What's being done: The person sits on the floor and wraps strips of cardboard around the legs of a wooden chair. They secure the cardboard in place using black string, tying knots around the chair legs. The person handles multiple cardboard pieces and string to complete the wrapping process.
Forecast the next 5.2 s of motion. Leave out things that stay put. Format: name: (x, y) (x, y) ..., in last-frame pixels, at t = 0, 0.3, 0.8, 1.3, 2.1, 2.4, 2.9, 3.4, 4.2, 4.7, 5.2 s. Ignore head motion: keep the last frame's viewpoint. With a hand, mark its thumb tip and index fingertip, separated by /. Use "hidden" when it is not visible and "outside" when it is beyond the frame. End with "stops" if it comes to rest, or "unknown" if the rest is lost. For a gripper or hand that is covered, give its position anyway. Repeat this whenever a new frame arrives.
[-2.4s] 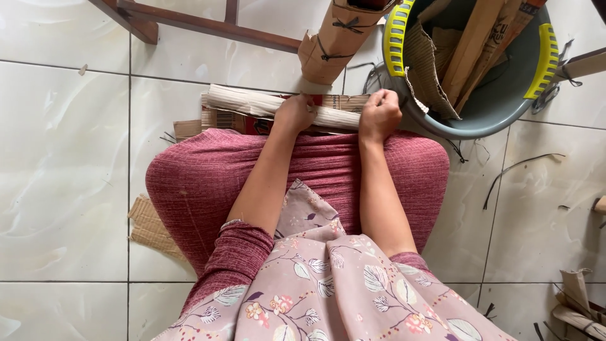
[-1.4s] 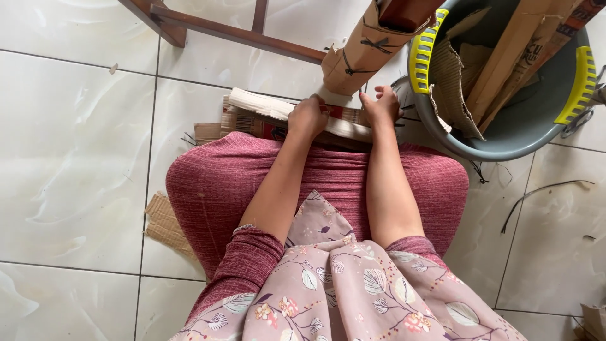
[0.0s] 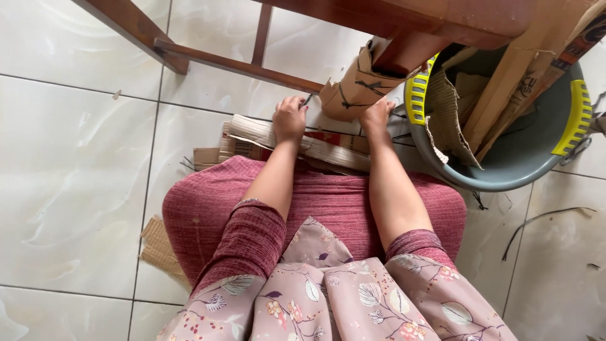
black string: (309, 99) (309, 98) (313, 109) (341, 125) (349, 128) (350, 132) (350, 133) (341, 128) stops
left hand: (306, 108)/(303, 103) (303, 104)/(301, 106) (305, 124)/(300, 126) (328, 134)/(330, 134) (346, 129)/(352, 126) (345, 134)/(354, 129) (346, 137)/(354, 138) (339, 129)/(337, 125) (339, 132)/(331, 125) (340, 127)/(342, 126) (338, 128)/(340, 128)
right hand: (359, 106)/(377, 93) (362, 106)/(363, 103) (357, 112)/(355, 108) (351, 126)/(346, 126) (350, 139)/(346, 135) (349, 143)/(346, 139) (355, 142)/(356, 130) (350, 134)/(344, 133) (344, 135)/(339, 131) (350, 134)/(341, 128) (348, 133)/(348, 128)

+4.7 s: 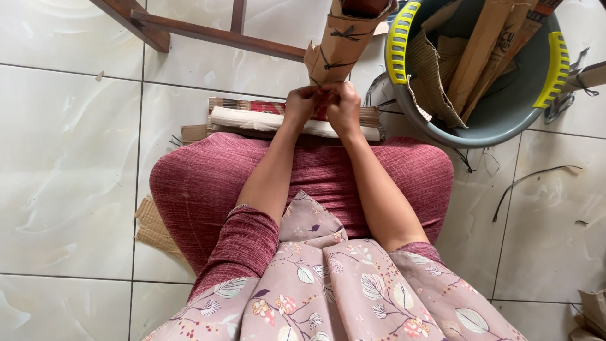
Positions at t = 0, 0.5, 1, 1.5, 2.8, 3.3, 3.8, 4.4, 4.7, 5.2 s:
left hand: (323, 91)/(325, 90) (320, 91)/(324, 92) (311, 86)/(315, 88) (313, 83)/(319, 87) (313, 91)/(316, 91) (307, 97)/(316, 93) (317, 90)/(324, 84) stops

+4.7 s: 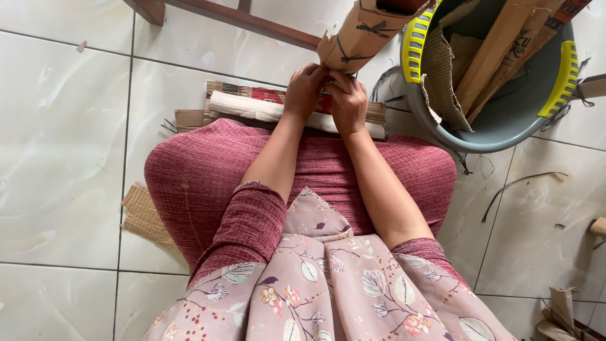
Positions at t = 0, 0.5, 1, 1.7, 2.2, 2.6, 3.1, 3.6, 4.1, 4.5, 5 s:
white folded cardboard strip: (294, 116) (294, 116) (294, 116) (294, 116) (294, 116) (295, 118) (275, 80) (243, 116) (245, 124) stops
red printed cardboard strip: (284, 98) (284, 98) (284, 98) (284, 98) (284, 98) (284, 98) (284, 98) (284, 98) (294, 105) (287, 83) (273, 75)
left hand: (323, 79)/(327, 75) (325, 78)/(327, 76) (323, 80)/(325, 76) (328, 81)/(327, 82) (318, 73)/(319, 76) (297, 100)/(296, 104) (283, 130)/(280, 121) (288, 121)/(284, 111) (279, 99)/(280, 99) (269, 99)/(266, 100) (253, 74)/(245, 65)
right hand: (337, 86)/(324, 87) (333, 76)/(332, 76) (333, 77)/(330, 75) (327, 85)/(326, 78) (339, 84)/(346, 83) (300, 140)/(300, 108) (318, 105)/(320, 95) (282, 123)/(286, 122) (304, 114)/(307, 92) (319, 90)/(316, 83) (329, 88)/(318, 75)

